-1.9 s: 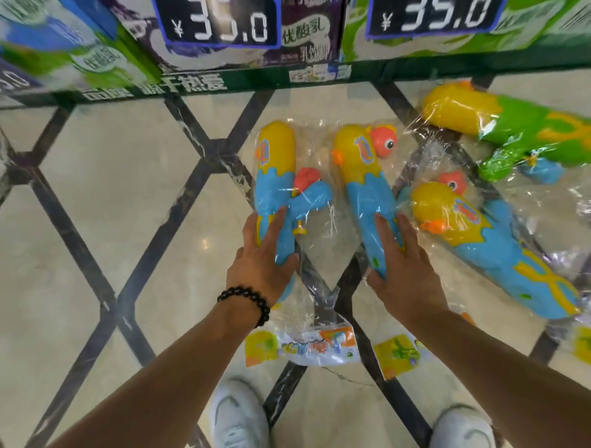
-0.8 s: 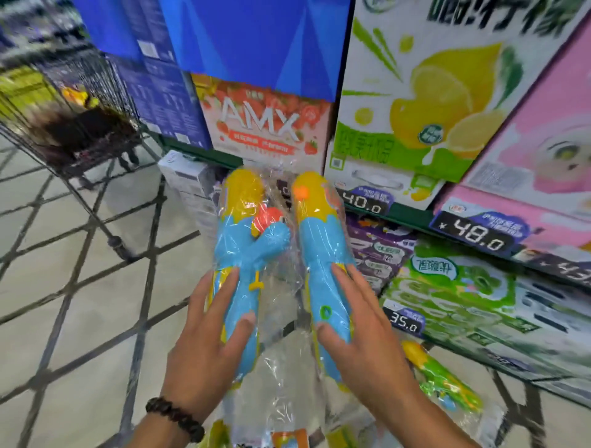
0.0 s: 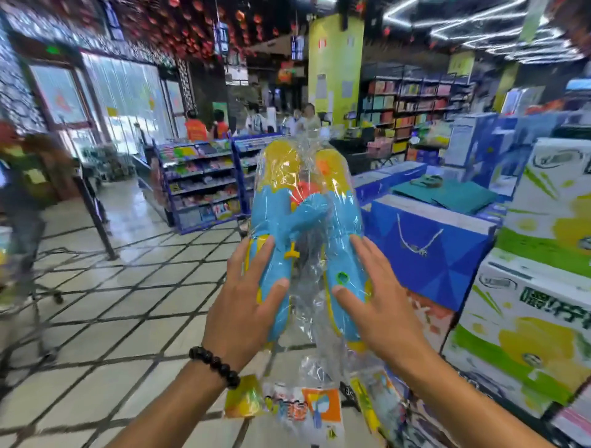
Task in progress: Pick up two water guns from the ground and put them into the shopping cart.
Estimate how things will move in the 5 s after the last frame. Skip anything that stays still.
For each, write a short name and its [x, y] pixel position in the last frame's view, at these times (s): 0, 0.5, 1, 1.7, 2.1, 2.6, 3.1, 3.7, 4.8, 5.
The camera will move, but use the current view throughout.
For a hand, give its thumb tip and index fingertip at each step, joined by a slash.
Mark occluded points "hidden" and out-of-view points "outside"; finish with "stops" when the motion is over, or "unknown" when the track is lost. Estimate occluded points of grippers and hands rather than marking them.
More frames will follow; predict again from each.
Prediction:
blue and yellow water gun in plastic bag: [274, 240] [6, 228] outside outside outside outside outside outside outside outside
blue and yellow water gun in plastic bag: [342, 245] [134, 222] [0, 230] outside outside outside outside outside outside outside
left hand: [285, 279]/[272, 235] [54, 265]/[27, 229] outside outside outside outside outside outside outside outside
right hand: [332, 285]/[349, 235] [123, 260]/[140, 215] [8, 260]/[19, 221] outside outside outside outside outside outside outside

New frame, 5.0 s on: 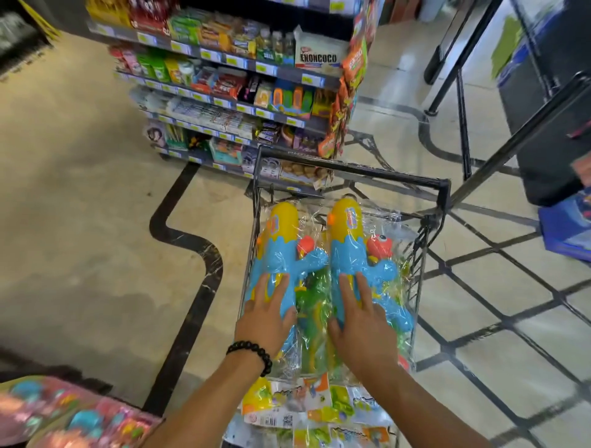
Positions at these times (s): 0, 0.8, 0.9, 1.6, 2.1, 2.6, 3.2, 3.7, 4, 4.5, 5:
blue and yellow water gun in plastic bag: [276, 275] [297, 376] [297, 376] hidden hidden hidden hidden hidden hidden hidden hidden
blue and yellow water gun in plastic bag: [350, 272] [412, 348] [412, 348] [412, 348] hidden hidden hidden hidden hidden hidden hidden
left hand: [293, 307]/[285, 275] [354, 332]/[341, 272] [430, 378]/[410, 297] unknown
right hand: [333, 315]/[345, 274] [411, 357]/[415, 282] [502, 410]/[502, 318] unknown

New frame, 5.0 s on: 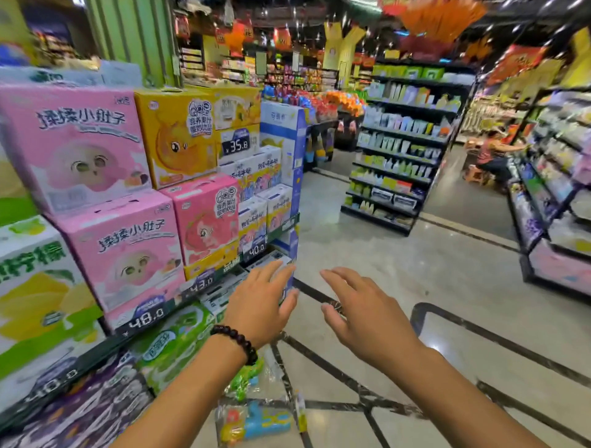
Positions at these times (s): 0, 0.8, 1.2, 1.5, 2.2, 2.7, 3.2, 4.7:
blue and yellow water gun in plastic bag: [257, 425] [257, 425] [257, 425] [257, 425] [257, 425] [257, 425] [252, 422] outside
green and yellow water gun in plastic bag: [246, 377] [246, 377] [246, 377] [246, 377] [246, 377] [246, 377] [236, 376] [196, 395]
left hand: [297, 286]/[293, 261] [315, 201]/[302, 187] [265, 197]/[250, 186] [236, 206]/[220, 197] [239, 280]/[220, 281] [251, 351]/[236, 359] [259, 393]/[247, 400] [248, 424]/outside
right hand: [326, 302]/[323, 270] [342, 203]/[333, 184] [298, 198]/[285, 181] [264, 204]/[249, 188] [232, 256]/[209, 255] [248, 325]/[232, 330] [251, 364]/[238, 368] [228, 376]/[206, 375]

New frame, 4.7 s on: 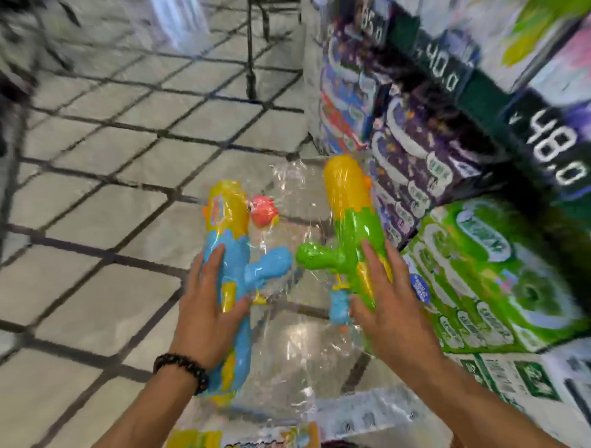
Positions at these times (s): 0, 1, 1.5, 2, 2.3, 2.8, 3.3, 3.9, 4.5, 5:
blue and yellow water gun in plastic bag: [231, 286] hidden hidden hidden hidden outside outside outside outside outside
green and yellow water gun in plastic bag: [358, 249] hidden hidden hidden outside outside outside outside outside outside

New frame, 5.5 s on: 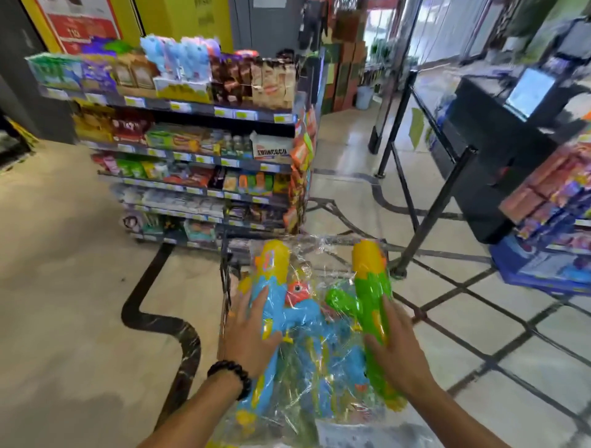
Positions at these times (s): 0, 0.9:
left hand: [278, 330]/[264, 286] [279, 332]/[262, 300]
right hand: [366, 333]/[386, 294] [363, 342]/[374, 309]

